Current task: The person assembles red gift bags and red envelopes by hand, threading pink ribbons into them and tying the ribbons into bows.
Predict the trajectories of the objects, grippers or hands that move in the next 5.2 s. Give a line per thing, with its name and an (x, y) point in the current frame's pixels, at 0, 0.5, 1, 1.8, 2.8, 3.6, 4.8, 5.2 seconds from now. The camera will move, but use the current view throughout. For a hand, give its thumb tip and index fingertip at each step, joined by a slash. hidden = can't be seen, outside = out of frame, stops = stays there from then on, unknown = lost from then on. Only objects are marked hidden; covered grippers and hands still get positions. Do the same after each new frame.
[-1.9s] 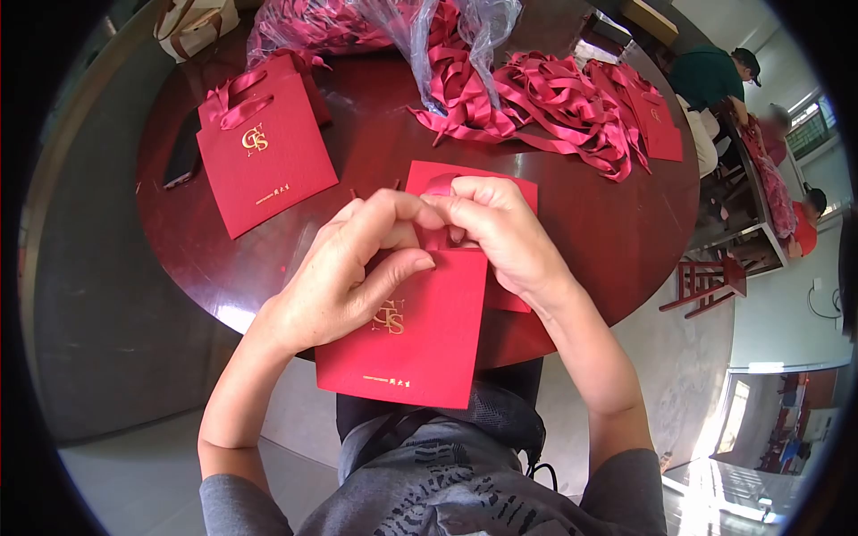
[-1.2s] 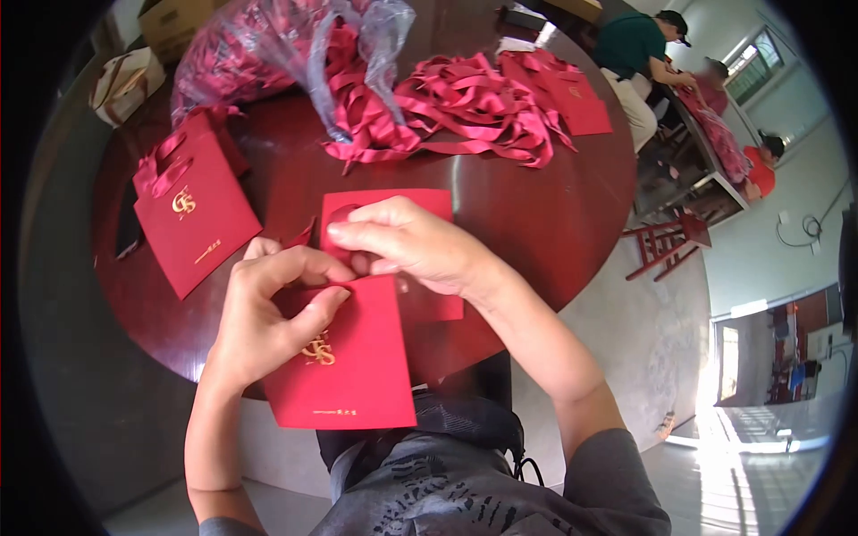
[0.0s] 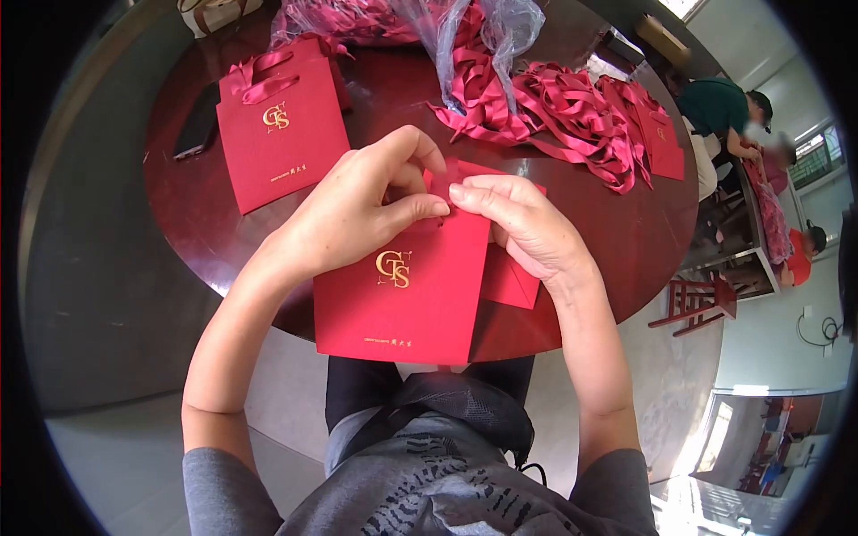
red gift bag with gold logo and ribbon handles: (401, 283) (399, 262) (393, 262) (418, 268) (433, 310) (282, 142) (298, 151) (298, 151)
pink satin ribbon: hidden hidden hidden hidden hidden hidden (551, 157) (585, 168)
left hand: (438, 204)/(431, 172) (295, 125)/(315, 123) (383, 192)/(376, 177) (367, 297)/(369, 261) (397, 383)/(413, 364) (237, 111)/(219, 95) (463, 250)/(485, 221) (539, 161)/(557, 111)
right hand: (460, 186)/(441, 202) (464, 186)/(477, 207) (460, 189)/(473, 204) (494, 284)/(489, 252) (485, 368)/(502, 352) (316, 84)/(332, 69) (563, 170)/(572, 155) (591, 161)/(591, 161)

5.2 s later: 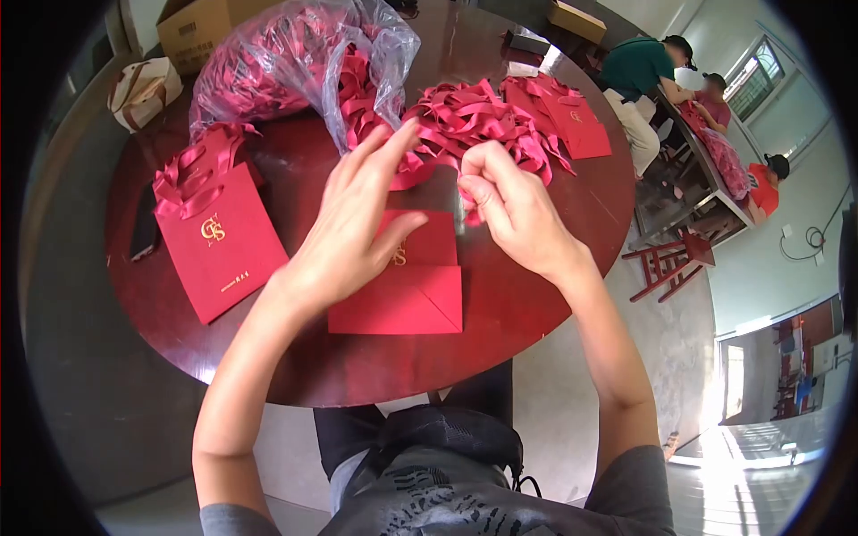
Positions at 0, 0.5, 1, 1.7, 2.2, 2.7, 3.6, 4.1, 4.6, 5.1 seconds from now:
red gift bag with gold logo: (397, 272) (397, 272) (398, 273) (391, 273) (394, 272) (396, 272) (385, 271) (398, 293) (366, 315) (360, 337)
pink satin ribbon: (463, 188) (480, 269) (514, 261) (510, 270) (489, 272) (473, 273) (491, 274) (558, 278) (558, 282) (553, 286)
left hand: (413, 197)/(415, 145) (416, 290)/(407, 295) (400, 230)/(400, 210) (396, 225)/(397, 205) (391, 223)/(389, 207) (389, 225)/(385, 205) (394, 232)/(407, 204) (393, 235)/(411, 210) (360, 231)/(391, 226) (361, 275)/(371, 268)
right hand: (467, 179)/(467, 179) (554, 244)/(552, 232) (492, 264)/(483, 271) (467, 276)/(468, 265) (453, 247)/(464, 240) (441, 244)/(443, 229) (420, 234)/(433, 222) (436, 229)/(453, 210) (416, 258)/(430, 243) (388, 296)/(411, 272)

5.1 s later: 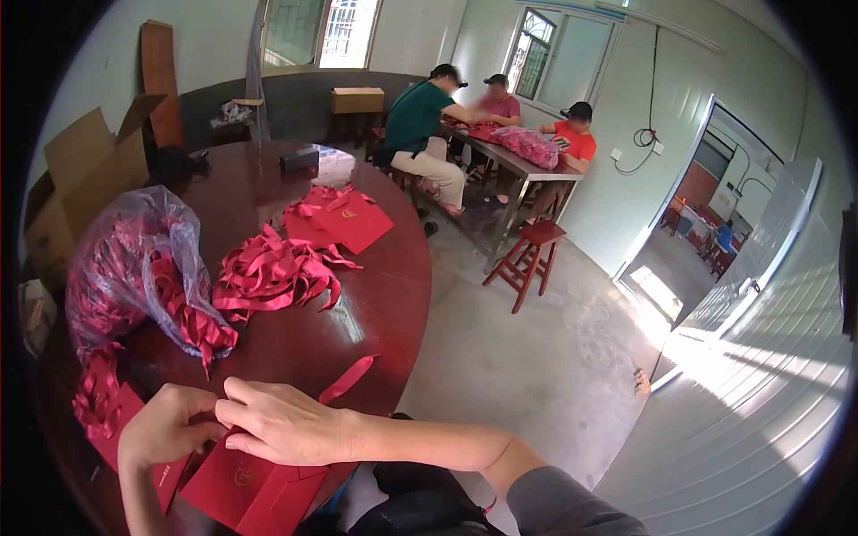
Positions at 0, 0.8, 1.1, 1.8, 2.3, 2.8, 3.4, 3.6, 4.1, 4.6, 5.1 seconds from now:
red gift bag with gold logo: (257, 480) (259, 465) (267, 462) (265, 448) (262, 451) (242, 451) (239, 452) (240, 454) (232, 448) (232, 442) (233, 438)
pink satin ribbon: (342, 383) (249, 415) (273, 417) (307, 406) (242, 420) (237, 428) (248, 434) (246, 437) (234, 398) (228, 391) (224, 389)
left hand: (219, 437)/(222, 430) (166, 389)/(177, 387) (220, 454)/(208, 417) (220, 439)/(206, 408) (221, 446)/(198, 404) (212, 450)/(193, 408) (215, 453)/(189, 410) (215, 455)/(189, 412) (212, 450)/(185, 412) (209, 447)/(181, 408) (211, 446)/(177, 407)
right hand: (237, 444)/(239, 423) (246, 409)/(252, 401) (253, 404)/(261, 399) (388, 414)/(385, 405) (280, 429)/(257, 415) (239, 451)/(222, 432) (230, 437)/(228, 429) (229, 437)/(227, 430) (229, 439)/(218, 429) (221, 431)/(212, 424) (218, 436)/(215, 429)

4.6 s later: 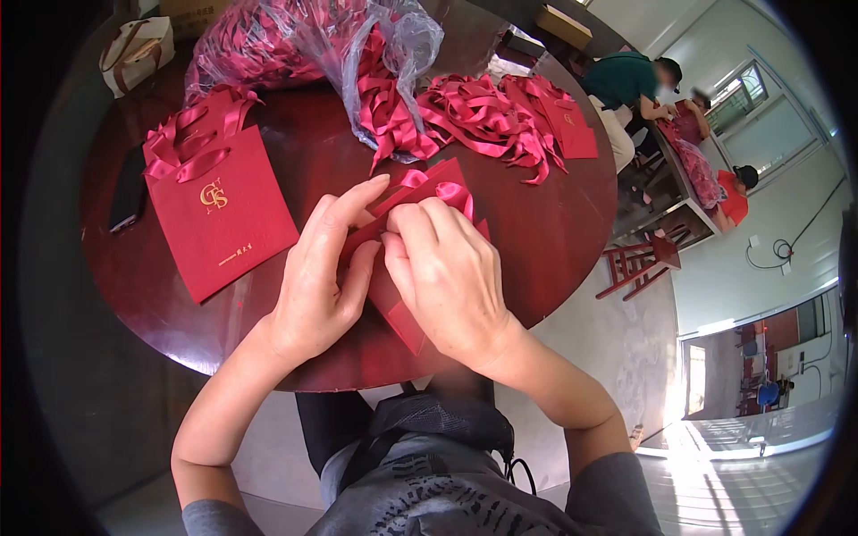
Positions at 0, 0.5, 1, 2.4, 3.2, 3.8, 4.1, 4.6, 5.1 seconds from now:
red gift bag with gold logo: (416, 261) (421, 257) (445, 256) (472, 261) (456, 279) (450, 298) (455, 293) (456, 297) (507, 271)
pink satin ribbon: (454, 200) (459, 196) (460, 205) (460, 186) (398, 215) (367, 212) (395, 232) (424, 244) (474, 251)
left hand: (362, 250)/(383, 183) (366, 250)/(374, 179) (357, 257)/(369, 198) (387, 215)/(394, 205) (383, 222)/(383, 226) (318, 138)/(322, 147) (331, 144)/(329, 154) (391, 262)/(372, 214) (382, 258)/(429, 247)
right hand: (397, 239)/(399, 226) (400, 244)/(406, 234) (384, 244)/(398, 234) (434, 225)/(443, 211) (401, 244)/(413, 233) (407, 259)/(409, 250) (444, 209)/(417, 192) (465, 233)/(467, 225) (504, 263)/(523, 230)

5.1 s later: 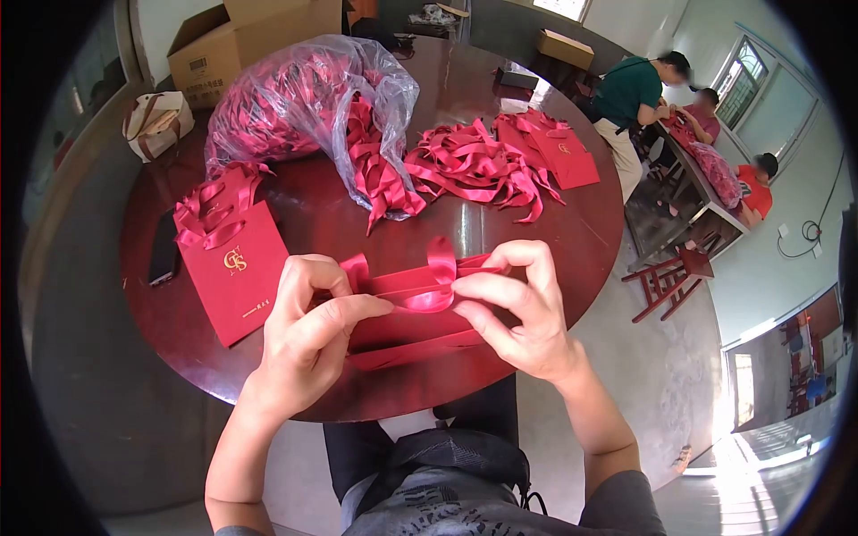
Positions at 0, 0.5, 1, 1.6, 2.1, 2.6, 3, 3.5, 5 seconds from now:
red gift bag with gold logo: (418, 319) (422, 319) (451, 324) (441, 367) (464, 378) (447, 364) (395, 324) (380, 308) (517, 279)
pink satin ribbon: (424, 300) (424, 292) (425, 273) (438, 322) (463, 328) (430, 320) (375, 278) (377, 260) (528, 235)
pink satin ribbon: hidden hidden hidden hidden hidden hidden (513, 200) (527, 206) (545, 351)
left hand: (350, 311)/(377, 301) (394, 326)/(397, 306) (389, 301)/(377, 280) (408, 331)/(396, 292) (441, 353)/(441, 291) (407, 321)/(407, 242) (366, 256)/(386, 179) (403, 332)/(383, 286) (469, 199)/(461, 192)
right hand: (465, 307)/(465, 277) (462, 299)/(454, 288) (452, 288)/(473, 259) (457, 292)/(434, 307) (430, 343)/(435, 353) (398, 261)/(409, 292) (523, 215)/(517, 199) (520, 240)/(526, 239) (533, 268)/(523, 264)

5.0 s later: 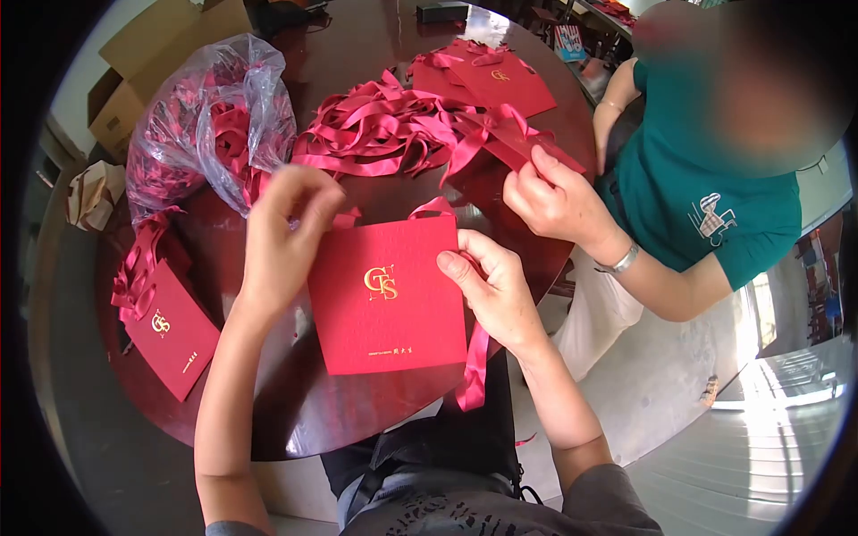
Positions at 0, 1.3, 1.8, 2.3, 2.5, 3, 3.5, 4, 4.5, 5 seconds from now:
red gift bag with gold logo: (389, 295) (405, 290) (399, 296) (396, 298) (395, 298) (395, 295) (403, 295) (394, 313) (253, 346) (219, 370)
pink satin ribbon: (426, 210) (440, 209) (434, 215) (435, 212) (435, 211) (436, 211) (435, 213) (413, 221) (225, 263) (205, 276)
pink satin ribbon: (475, 364) hidden hidden hidden (500, 339) (487, 322) (474, 306) (463, 291) (519, 358) (265, 418)
left hand: (329, 190)/(321, 183) (399, 239)/(412, 231) (366, 233)/(395, 213) (345, 227)/(381, 201) (344, 227)/(382, 201) (344, 226)/(380, 199) (374, 221)/(384, 210) (380, 270)/(375, 251) (205, 326)/(200, 300) (197, 333)/(194, 302)
right hand: (439, 256)/(429, 250) (448, 284)/(433, 234) (445, 282)/(428, 243) (429, 283)/(401, 240) (397, 295)/(367, 250) (432, 264)/(428, 234) (451, 282)/(453, 270) (441, 287)/(445, 273) (524, 302)/(520, 287) (242, 357)/(232, 332)

